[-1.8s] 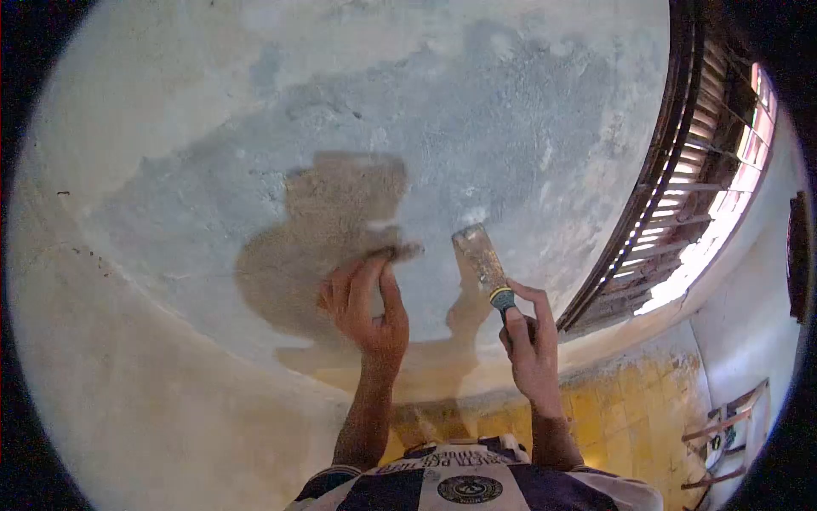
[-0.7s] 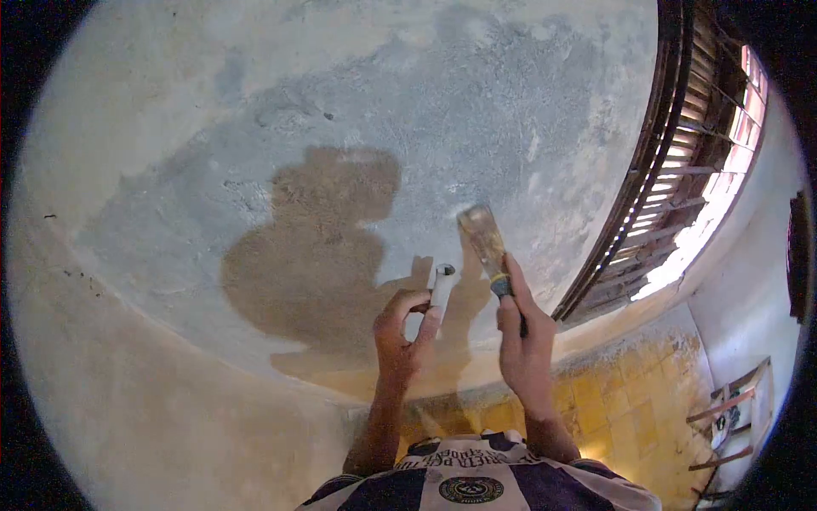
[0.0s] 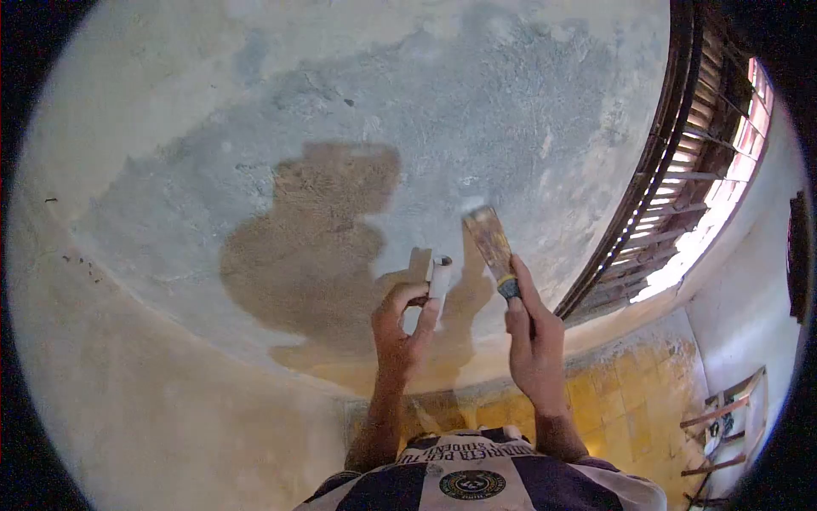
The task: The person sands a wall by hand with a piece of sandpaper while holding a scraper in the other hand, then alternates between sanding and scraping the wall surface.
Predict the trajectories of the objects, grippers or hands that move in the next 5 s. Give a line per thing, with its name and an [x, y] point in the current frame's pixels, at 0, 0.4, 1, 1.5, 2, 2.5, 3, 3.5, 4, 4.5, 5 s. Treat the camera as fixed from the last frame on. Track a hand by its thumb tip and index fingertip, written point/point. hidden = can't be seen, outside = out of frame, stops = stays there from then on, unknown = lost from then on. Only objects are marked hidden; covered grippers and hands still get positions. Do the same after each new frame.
metal scraper with dark and yellow handle: [499, 266] [488, 270] [487, 267] [475, 280] [484, 332] [594, 362] [626, 344] [615, 311] [591, 266] [572, 255] [572, 249]
folded piece of sandpaper: [438, 278] [428, 289] [384, 312] [359, 331] [276, 267] [316, 228] [494, 194] [509, 193] [479, 216] [452, 204] [494, 252]
left hand: [434, 301]/[426, 290] [425, 311]/[418, 300] [396, 321]/[383, 310] [373, 331]/[364, 328] [298, 284]/[273, 257] [410, 238]/[378, 209] [541, 235]/[521, 192] [538, 235]/[513, 186] [512, 257]/[497, 206] [463, 242]/[470, 206] [493, 272]/[487, 259]
right hand: [516, 298]/[517, 257] [509, 304]/[506, 266] [506, 292]/[504, 256] [490, 308]/[492, 274] [495, 367]/[499, 326] [609, 390]/[605, 356] [639, 367]/[631, 338] [615, 347]/[622, 312] [603, 303]/[606, 272] [583, 282]/[586, 246] [583, 278]/[586, 241]

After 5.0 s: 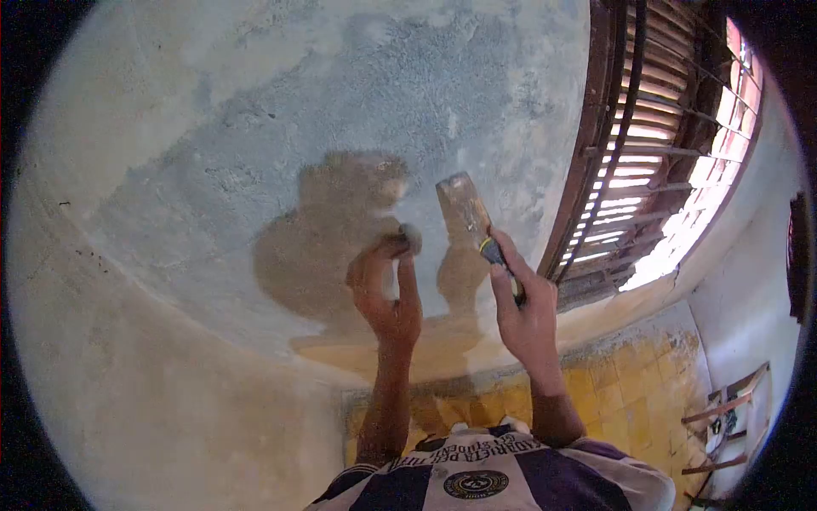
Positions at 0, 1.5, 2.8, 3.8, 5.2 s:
metal scraper with dark and yellow handle: [481, 234] [473, 208] [500, 197] [486, 202] [481, 204]
folded piece of sandpaper: [406, 240] [409, 268] [419, 277] [432, 291] [536, 278]
left hand: [406, 259]/[399, 247] [416, 285]/[411, 281] [422, 289]/[416, 288] [433, 299]/[425, 299] [523, 292]/[514, 281]
right hand: [495, 263]/[498, 226] [489, 237]/[493, 203] [504, 260]/[514, 211] [495, 250]/[506, 193] [482, 237]/[498, 188]

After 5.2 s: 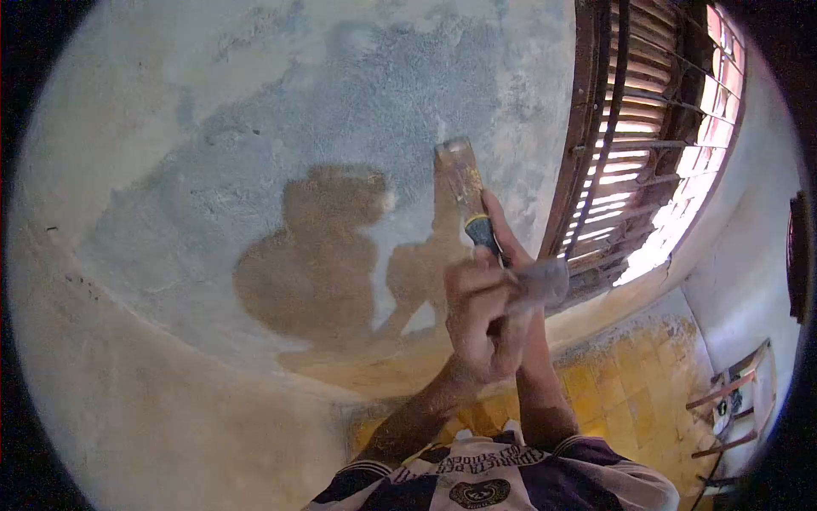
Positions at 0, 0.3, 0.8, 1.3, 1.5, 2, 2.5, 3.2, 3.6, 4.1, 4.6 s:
metal scraper with dark and yellow handle: [474, 211] [461, 201] [448, 211] [459, 206] [464, 216] [468, 218] [471, 209] [520, 254] [549, 256] [570, 250] [577, 253]
folded piece of sandpaper: [536, 282] [525, 274] [536, 268] [550, 259] [561, 273] [559, 269] [449, 236] [305, 200] [277, 193] [279, 174] [352, 185]
left hand: [524, 298]/[514, 288] [518, 294]/[508, 278] [524, 299]/[515, 279] [534, 279]/[528, 260] [548, 295]/[540, 274] [546, 290]/[535, 267] [455, 272]/[438, 252] [395, 202]/[317, 196] [356, 171]/[294, 175] [384, 146]/[295, 161] [422, 170]/[354, 169]
right hand: [476, 244]/[489, 193] [472, 244]/[480, 193] [469, 254]/[460, 207] [475, 244]/[460, 207] [496, 238]/[471, 196] [488, 255]/[470, 208] [487, 244]/[485, 203] [535, 283]/[524, 259] [572, 290]/[549, 257] [591, 279]/[566, 253] [592, 282]/[574, 259]

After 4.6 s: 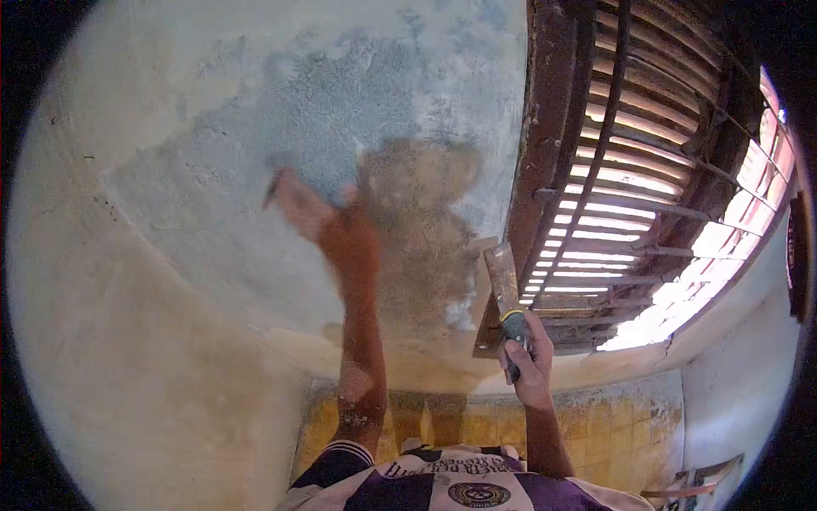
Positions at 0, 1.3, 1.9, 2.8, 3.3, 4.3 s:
metal scraper with dark and yellow handle: [509, 304] [447, 301] [351, 302] [321, 303] [324, 296] [376, 310]
folded piece of sandpaper: [283, 187] [313, 188] [239, 201] [182, 194] [176, 201] [245, 206]
left hand: [351, 182]/[291, 173] [367, 231]/[321, 195] [277, 216]/[235, 196] [238, 205]/[204, 185] [218, 204]/[187, 194] [292, 233]/[253, 206]
right hand: [509, 341]/[510, 309] [441, 336]/[452, 301] [347, 334]/[359, 302] [316, 327]/[328, 305] [316, 321]/[323, 311] [369, 335]/[372, 326]

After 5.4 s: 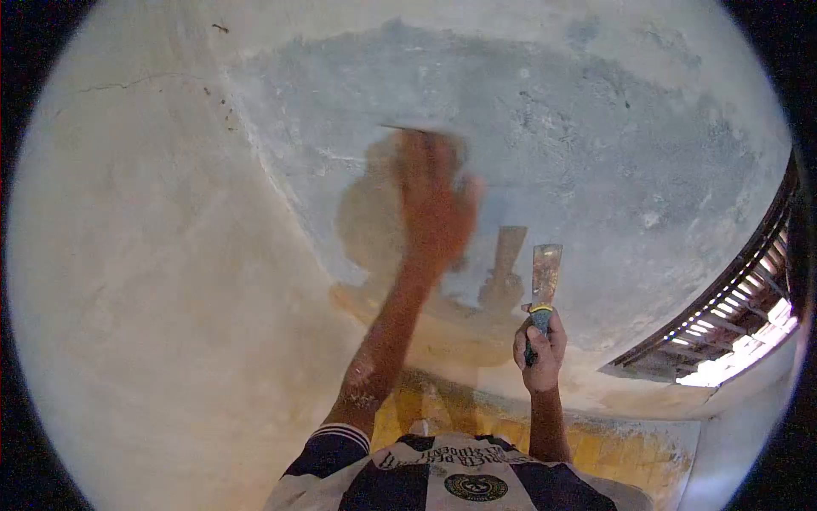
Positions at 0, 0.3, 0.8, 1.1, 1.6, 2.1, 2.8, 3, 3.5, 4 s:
metal scraper with dark and yellow handle: [541, 299] [507, 290] [465, 283] [458, 284] [448, 283] [440, 275] [455, 266] [475, 266] [489, 274] [456, 264]
folded piece of sandpaper: [420, 141] [452, 153] [356, 148] [376, 177] [385, 172] [337, 168] [396, 184] [317, 171] [297, 160] [299, 169]
left hand: [480, 184]/[433, 137] [488, 213]/[468, 160] [415, 186]/[372, 147] [430, 219]/[385, 176] [421, 222]/[386, 176] [372, 188]/[342, 164] [427, 224]/[402, 187] [354, 181]/[325, 165] [368, 157]/[309, 158] [363, 173]/[308, 162]
right hand: [534, 325]/[527, 308] [497, 316]/[495, 304] [454, 310]/[452, 292] [446, 308]/[446, 293] [435, 307]/[435, 291] [429, 299]/[428, 285] [451, 289]/[442, 281] [468, 289]/[459, 280] [485, 295]/[472, 287] [447, 285]/[442, 278]

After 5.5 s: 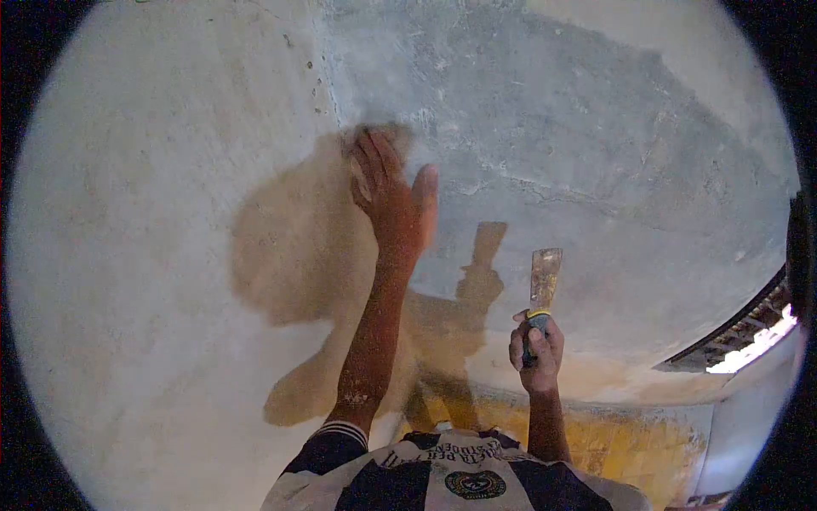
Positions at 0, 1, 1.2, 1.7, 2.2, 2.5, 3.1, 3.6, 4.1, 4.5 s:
metal scraper with dark and yellow handle: [540, 304] [519, 294] [520, 295] [519, 297] [530, 300] [524, 299] [531, 300] [534, 300] stops
folded piece of sandpaper: [371, 138] [375, 92] [419, 175] [434, 121] outside [369, 13] [485, 71] [434, 131] [361, 138] [349, 112]
left hand: [437, 170]/[374, 136] [448, 144]/[385, 95] [475, 222]/[427, 174] [494, 176]/[441, 114] [455, 50]/outside [453, 74]/[387, 18] [536, 144]/[496, 70] [492, 188]/[449, 132] [423, 161]/[362, 127] [414, 150]/[356, 111]
right hand: [536, 327]/[519, 317] [515, 317]/[500, 309] [518, 316]/[502, 308] [514, 318]/[501, 310] [529, 322]/[514, 314] [524, 321]/[508, 314] [529, 321]/[515, 314] [532, 321]/[519, 314] [531, 323]/[517, 314] [531, 328]/[523, 319]

